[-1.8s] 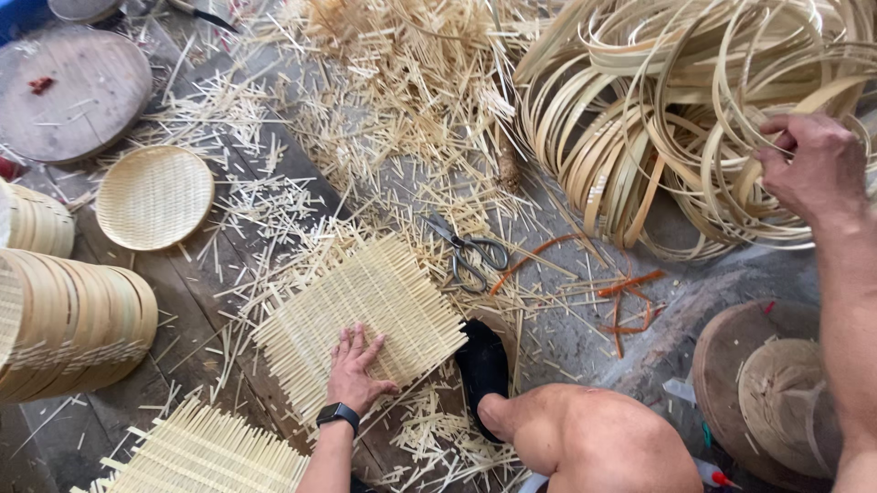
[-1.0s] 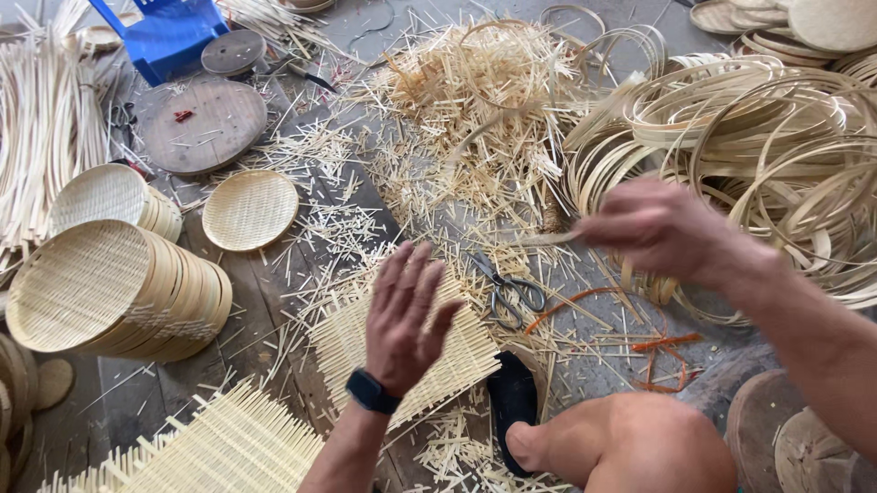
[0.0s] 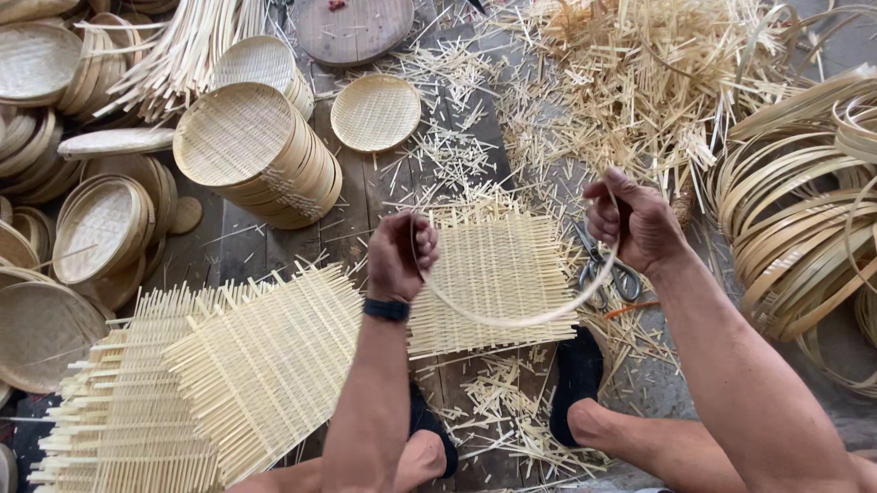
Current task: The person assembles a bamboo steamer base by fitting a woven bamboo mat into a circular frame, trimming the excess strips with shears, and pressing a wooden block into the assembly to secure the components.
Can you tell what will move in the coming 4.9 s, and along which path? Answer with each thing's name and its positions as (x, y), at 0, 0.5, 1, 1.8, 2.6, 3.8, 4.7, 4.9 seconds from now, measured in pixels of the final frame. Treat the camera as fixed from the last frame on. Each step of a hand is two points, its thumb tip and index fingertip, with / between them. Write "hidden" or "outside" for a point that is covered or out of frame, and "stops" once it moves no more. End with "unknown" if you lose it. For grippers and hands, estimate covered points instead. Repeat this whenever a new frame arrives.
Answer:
thin bamboo hoop: (514, 233) (508, 249) (504, 236) (522, 170) (550, 330) (471, 234) (475, 282) (478, 285)
left hand: (403, 207)/(416, 226) (420, 202)/(425, 224) (392, 210)/(423, 223) (468, 256)/(478, 240) (448, 218)/(463, 271) (372, 228)/(391, 244) (416, 287)/(409, 277) (420, 293)/(413, 285)
right hand: (611, 168)/(590, 197) (592, 191)/(586, 225) (601, 185)/(580, 211) (594, 212)/(578, 222) (474, 262)/(471, 250) (566, 209)/(543, 231) (529, 267)/(536, 262) (531, 271)/(536, 264)

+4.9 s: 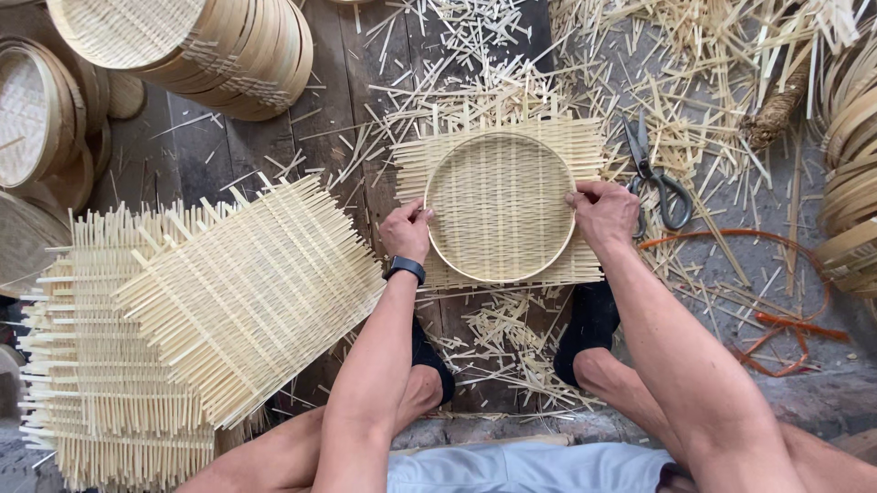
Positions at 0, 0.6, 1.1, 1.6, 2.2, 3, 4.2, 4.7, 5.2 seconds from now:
thin bamboo hoop: (500, 207) (503, 204) (506, 213) (500, 219) (525, 216) (515, 224) (494, 239) (492, 234) (500, 245)
woven bamboo mat: (499, 205) (499, 205) (499, 205) (499, 205) (527, 205) (520, 217) (496, 235) (495, 231) (505, 243)
left hand: (429, 212)/(420, 200) (430, 203)/(426, 199) (433, 215)/(424, 211) (434, 211)/(428, 208) (508, 143)/(512, 133) (508, 142)/(500, 146) (453, 178)/(440, 201) (476, 188)/(457, 195) (480, 294)/(492, 285)
right hand: (570, 195)/(577, 185) (576, 194)/(581, 186) (575, 205)/(583, 198) (573, 203)/(579, 199) (486, 288)/(488, 237) (536, 146)/(527, 146) (536, 167)/(535, 195) (595, 147)/(584, 155) (677, 246)/(687, 250)

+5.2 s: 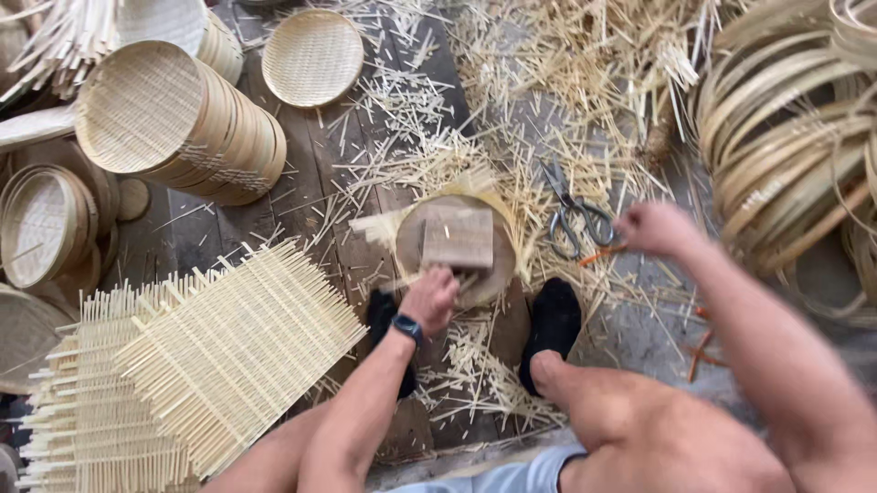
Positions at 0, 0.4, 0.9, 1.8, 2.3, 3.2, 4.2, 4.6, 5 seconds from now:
thin bamboo hoop: (456, 251) (457, 243) (470, 236) (474, 247) (476, 251) (467, 252) (463, 257) (465, 261) (461, 264)
woven bamboo mat: (456, 246) (454, 242) (472, 237) (476, 249) (476, 255) (464, 259) (461, 262) stops
round wooden mold with block handle: (456, 249) (457, 243) (470, 236) (474, 247) (476, 251) (467, 252) (463, 257) (465, 261) (461, 264)
metal shears: (571, 212) (571, 206) (584, 241) (535, 217) (531, 222) (527, 221) (527, 230) (525, 229) (518, 234)
left hand: (446, 298)/(454, 288) (492, 242)/(422, 214) (493, 262)/(487, 198) (498, 275)/(468, 212) (491, 288)/(479, 217) (499, 259)/(447, 217) (489, 287)/(468, 225) (477, 302)/(487, 240) (461, 308)/(490, 247)
right hand: (613, 226)/(626, 228) (572, 241)/(596, 213) (573, 257)/(595, 258) (548, 228)/(564, 212) (559, 225)/(565, 219) (536, 235)/(553, 212) (548, 235)/(561, 233) (540, 236)/(557, 230) (538, 239)/(551, 235)

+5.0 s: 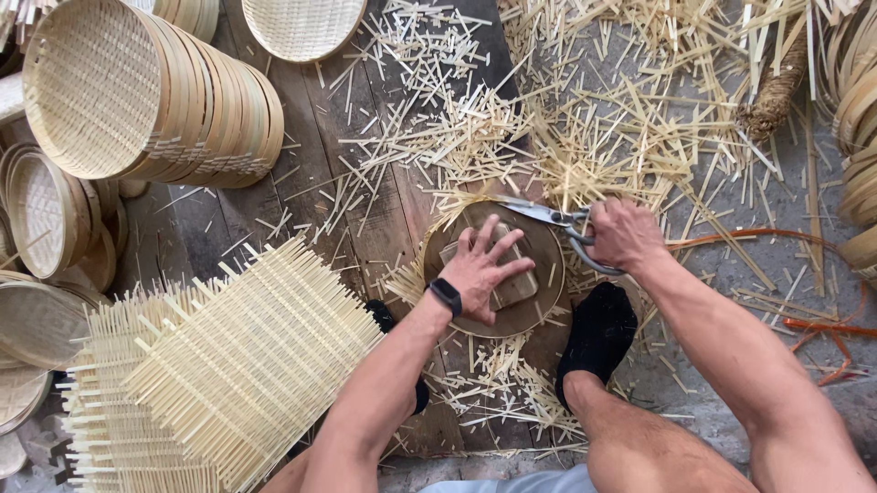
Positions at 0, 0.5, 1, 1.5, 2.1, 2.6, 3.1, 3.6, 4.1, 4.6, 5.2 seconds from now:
metal shears: (566, 222) (572, 224) (578, 227) (575, 225) (573, 223) (561, 224) (561, 219) (646, 198) stops
left hand: (492, 317)/(528, 251) (533, 294)/(487, 221) (511, 317)/(519, 237) (538, 294)/(471, 233) (529, 307)/(502, 234) (507, 328)/(529, 259) (515, 323)/(530, 255) (503, 225)/(489, 200) (516, 212)/(504, 211) (433, 263)/(427, 260) (441, 308)/(439, 320)
right hand: (591, 229)/(608, 223) (595, 232)/(613, 226) (605, 232)/(622, 230) (602, 232)/(619, 225) (581, 233)/(606, 214) (578, 240)/(599, 206) (580, 240)/(598, 212) (627, 232)/(676, 218) (555, 250)/(561, 251) (556, 273)/(563, 266) (554, 275)/(562, 274)

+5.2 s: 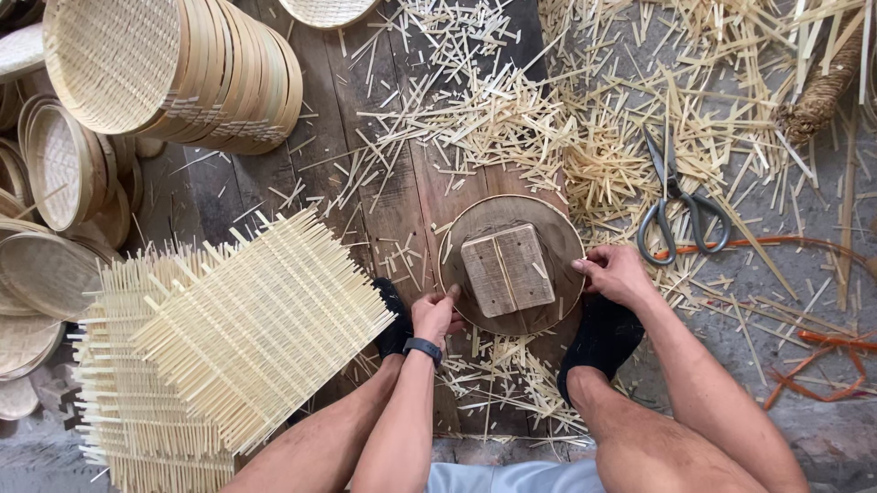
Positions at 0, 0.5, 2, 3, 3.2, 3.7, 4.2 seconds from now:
thin bamboo hoop: (513, 264) (514, 248) (542, 184) (552, 189) (540, 195) (545, 198) (566, 207)
woven bamboo mat: hidden hidden (538, 181) (549, 186) (537, 191) (543, 194) (566, 207)
round wooden mold with block handle: (511, 266) (513, 248) (547, 199) (558, 203) (546, 211) (552, 212) (589, 239)
left hand: (455, 287)/(452, 299) (460, 277)/(465, 281) (495, 221)/(490, 192) (516, 219)/(506, 185) (515, 205)/(503, 182) (516, 201)/(507, 181) (507, 254)/(471, 195)
right hand: (574, 263)/(582, 262) (570, 260)/(569, 263) (529, 232)/(580, 195) (545, 244)/(578, 199) (520, 255)/(586, 204) (526, 259)/(570, 208) (646, 263)/(597, 249)

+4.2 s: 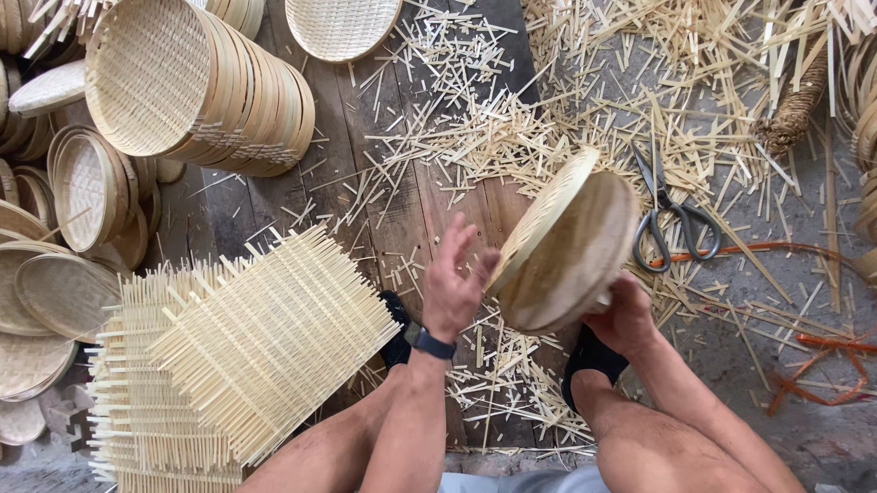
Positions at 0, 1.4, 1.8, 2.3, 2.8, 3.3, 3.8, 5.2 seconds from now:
thin bamboo hoop: (543, 220) (499, 241) (499, 239) (283, 59) (122, 84) (130, 81) (136, 86) (136, 86)
woven bamboo mat: (543, 220) (499, 241) (499, 239) (283, 59) (122, 84) (130, 81) (136, 86) (136, 86)
round wooden mold with block handle: (570, 253) hidden hidden (504, 243) (504, 243) (504, 243) (504, 243) hidden
woven bamboo mat: (274, 342) (274, 342) (274, 342) (274, 342) (274, 342) (274, 342) (264, 337) (517, 243)
left hand: (491, 265)/(458, 215) (427, 197)/(432, 210) (545, 310)/(547, 280) (293, 153)/(297, 139) (179, 139)/(186, 124) (184, 138)/(194, 126) (326, 402)/(315, 319) (447, 254)/(440, 246)
right hand: (624, 275)/(580, 264) (586, 292)/(591, 291) (591, 293)/(591, 291) (588, 294)/(591, 293) (586, 298)/(590, 293) (590, 294)/(593, 288) (592, 291)/(595, 289) (585, 244)/(593, 232)

